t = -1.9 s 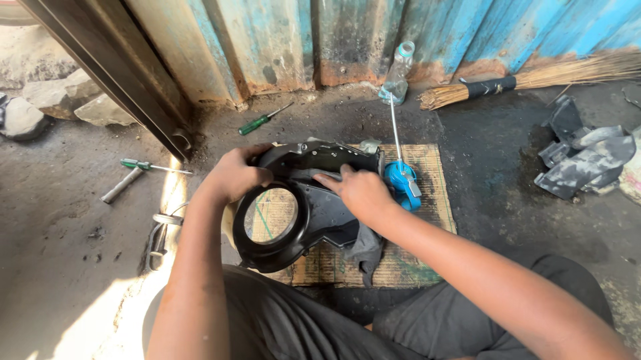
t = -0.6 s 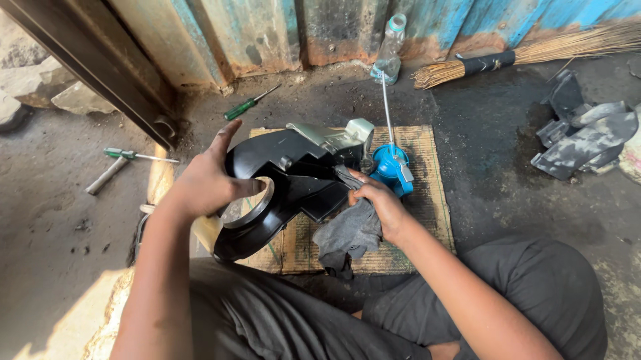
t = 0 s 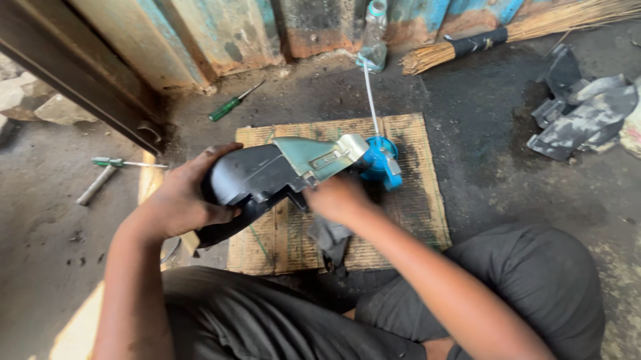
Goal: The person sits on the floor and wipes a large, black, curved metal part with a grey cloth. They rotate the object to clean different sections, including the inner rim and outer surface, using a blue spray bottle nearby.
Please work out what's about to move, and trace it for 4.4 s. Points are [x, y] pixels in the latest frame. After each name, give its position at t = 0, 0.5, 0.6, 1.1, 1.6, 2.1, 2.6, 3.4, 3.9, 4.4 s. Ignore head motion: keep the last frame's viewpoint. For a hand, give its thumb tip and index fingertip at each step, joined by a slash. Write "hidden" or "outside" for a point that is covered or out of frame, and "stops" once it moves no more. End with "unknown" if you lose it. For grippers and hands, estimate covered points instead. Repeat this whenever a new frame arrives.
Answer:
black curved metal cover: [275, 182] [264, 182] [266, 181] [256, 180] [257, 183] [257, 182] [262, 183] [266, 182] [263, 177] [265, 186]
grey cloth: [332, 238] [337, 234] [334, 233] [322, 225] [322, 231] [302, 249] [293, 247] [298, 247] [304, 236] [327, 227]
left hand: [238, 215]/[238, 147] [220, 204]/[226, 147] [218, 201]/[223, 144] [214, 195]/[220, 142] [222, 200]/[227, 144] [221, 199]/[224, 144] [224, 200]/[227, 145] [224, 196]/[227, 145] [220, 194]/[226, 142] [227, 195]/[227, 145]
right hand: [309, 189]/[313, 186] [316, 180]/[306, 168] [295, 178]/[294, 173] [281, 176]/[271, 164] [291, 181]/[297, 182] [285, 203]/[274, 176] [275, 190]/[271, 162] [295, 205]/[290, 174] [299, 191]/[289, 165] [315, 177]/[307, 160]

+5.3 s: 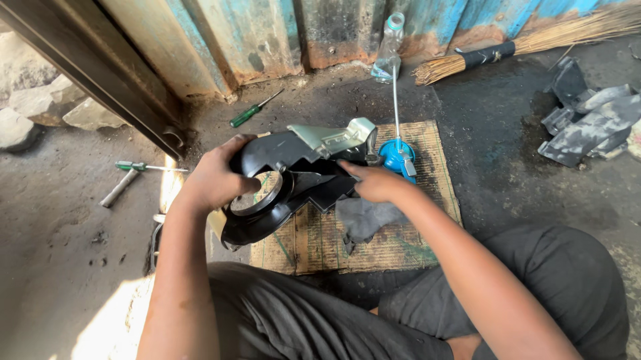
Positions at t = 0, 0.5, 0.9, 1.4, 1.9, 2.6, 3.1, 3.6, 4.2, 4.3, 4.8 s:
black curved metal cover: [292, 177] [293, 179] [295, 182] [292, 184] [288, 187] [274, 89] [297, 79] [352, 104] [293, 171] [285, 171] [261, 163]
grey cloth: [366, 217] [354, 229] [359, 229] [368, 224] [371, 222] [353, 237] [385, 253] [461, 253] [423, 210] [412, 194] [344, 231]
left hand: [255, 187]/[254, 139] [255, 189]/[252, 142] [256, 187]/[255, 143] [249, 184]/[247, 145] [248, 177]/[242, 143] [220, 143]/[222, 126] [261, 182]/[257, 142] [74, 123]/[173, 93] [184, 130]/[181, 113] [177, 123]/[182, 124] [200, 115]/[193, 111]
right hand: [357, 187]/[339, 161] [361, 203]/[351, 169] [363, 196]/[347, 167] [380, 173]/[351, 143] [363, 183]/[344, 158] [357, 181]/[352, 178] [401, 176]/[389, 170] [488, 160]/[461, 165] [400, 131]/[398, 106] [380, 124]/[402, 89] [280, 221]/[236, 199]

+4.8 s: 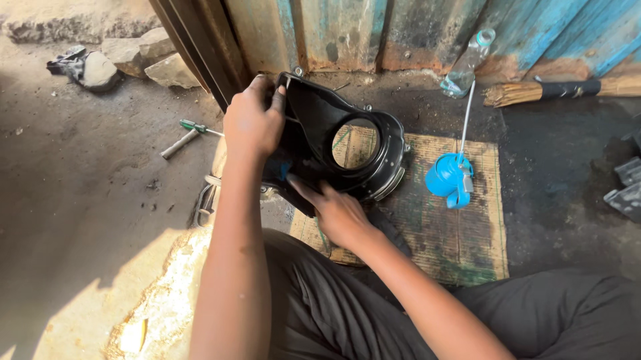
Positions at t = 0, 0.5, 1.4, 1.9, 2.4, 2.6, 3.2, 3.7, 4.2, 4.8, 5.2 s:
black curved metal cover: [325, 145] [327, 141] [337, 156] [331, 149] [313, 152] [324, 148] [336, 147] [350, 148] [355, 148] [362, 145] [373, 142]
grey cloth: [386, 230] [347, 238] [353, 244] [325, 251] [386, 245] [395, 238] [394, 241] [390, 243] [390, 242] [385, 246] [376, 246]
left hand: [282, 86]/[274, 81] [288, 85]/[275, 90] [322, 133]/[322, 90] [316, 119]/[309, 84] [278, 104]/[266, 92] [297, 101]/[286, 79] [318, 105]/[306, 90] [335, 105]/[319, 96] [342, 107]/[325, 95] [349, 109]/[333, 93] [367, 107]/[354, 83]
right hand: [324, 205]/[289, 174] [341, 206]/[324, 179] [363, 223]/[354, 195] [310, 220]/[292, 190] [403, 217]/[389, 191] [410, 204]/[395, 181] [405, 205]/[394, 187] [410, 202]/[399, 186] [407, 207]/[403, 200] [395, 211]/[385, 185] [369, 217]/[366, 185]

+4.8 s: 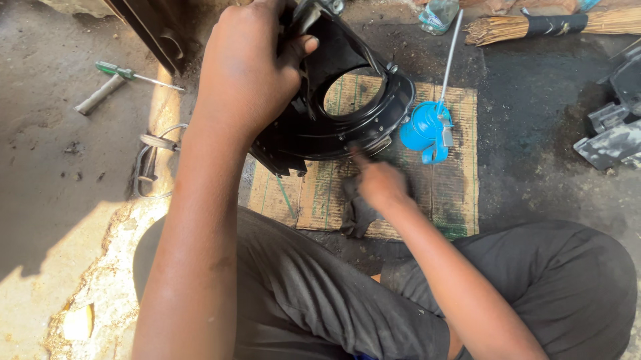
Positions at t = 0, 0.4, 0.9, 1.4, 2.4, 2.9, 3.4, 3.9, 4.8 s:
black curved metal cover: [329, 95] [342, 92] [345, 96] [291, 99] [407, 7] [450, 97] [440, 120] [372, 106] [398, 115]
grey cloth: [358, 207] [348, 208] [357, 208] [357, 210] [404, 176] [515, 253] [574, 276] [422, 248] [404, 227]
left hand: [309, 45]/[285, 20] [333, 41]/[314, 3] [330, 52]/[310, 23] [242, 32]/[218, 15] outside/[219, 9] [337, 155]/[322, 81] [325, 133]/[323, 117] [296, 128]/[283, 78] [325, 135]/[317, 79]
right hand: [368, 169]/[357, 140] [339, 178]/[336, 141] [378, 166]/[373, 126] [361, 170]/[345, 149] [455, 98]/[424, 122] [591, 141]/[566, 153] outside [420, 188]/[411, 133] [433, 141]/[449, 86]

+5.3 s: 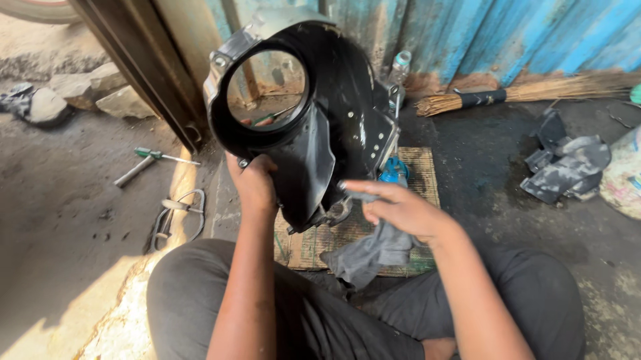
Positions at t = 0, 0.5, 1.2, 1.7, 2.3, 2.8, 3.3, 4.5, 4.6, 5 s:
black curved metal cover: [306, 125] [316, 125] [314, 126] [315, 127] [327, 143] [346, 160] [354, 170] [309, 135] [314, 137] [345, 144]
grey cloth: [371, 252] [369, 230] [358, 239] [361, 252] [363, 267] [370, 247] [362, 246] [376, 253] [380, 248] [387, 235]
left hand: [267, 160]/[247, 121] [278, 160]/[263, 124] [277, 155]/[264, 123] [278, 155]/[252, 126] [287, 161]/[268, 131] [310, 167]/[298, 132] [318, 176]/[314, 139] [271, 165]/[263, 129] [274, 164]/[266, 129] [300, 169]/[298, 132]
right hand: [367, 210]/[346, 186] [328, 238]/[318, 228] [358, 194]/[338, 166] [358, 194]/[338, 165] [342, 233]/[322, 214] [364, 210]/[346, 186] [359, 214]/[351, 194] [381, 211]/[373, 165] [385, 207]/[375, 164] [384, 184]/[386, 144]

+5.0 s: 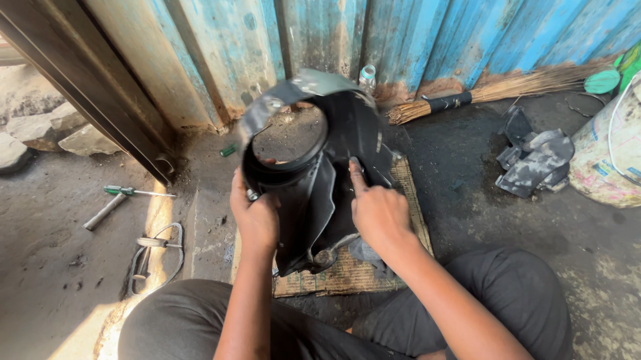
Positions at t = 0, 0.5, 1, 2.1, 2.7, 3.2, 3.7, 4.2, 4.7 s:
black curved metal cover: [314, 168] [268, 139] [306, 148] [313, 143] [338, 161] [337, 164] [328, 169] [295, 161] [311, 162]
grey cloth: [368, 253] [371, 271] [342, 274] [333, 284] [365, 274] [354, 281] [354, 301] [356, 261] [368, 273]
left hand: [271, 198]/[264, 161] [240, 193]/[214, 153] [263, 190]/[234, 149] [278, 193]/[246, 157] [291, 198]/[269, 164] [292, 195]/[275, 162] [280, 199]/[264, 161] [260, 196]/[253, 165] [280, 206]/[269, 171]
right hand: [358, 201]/[356, 162] [359, 223]/[338, 194] [330, 231]/[317, 191] [330, 238]/[330, 236] [346, 236]/[347, 233] [351, 228]/[333, 202] [345, 257]/[331, 237] [364, 208]/[370, 173] [364, 201]/[379, 148]

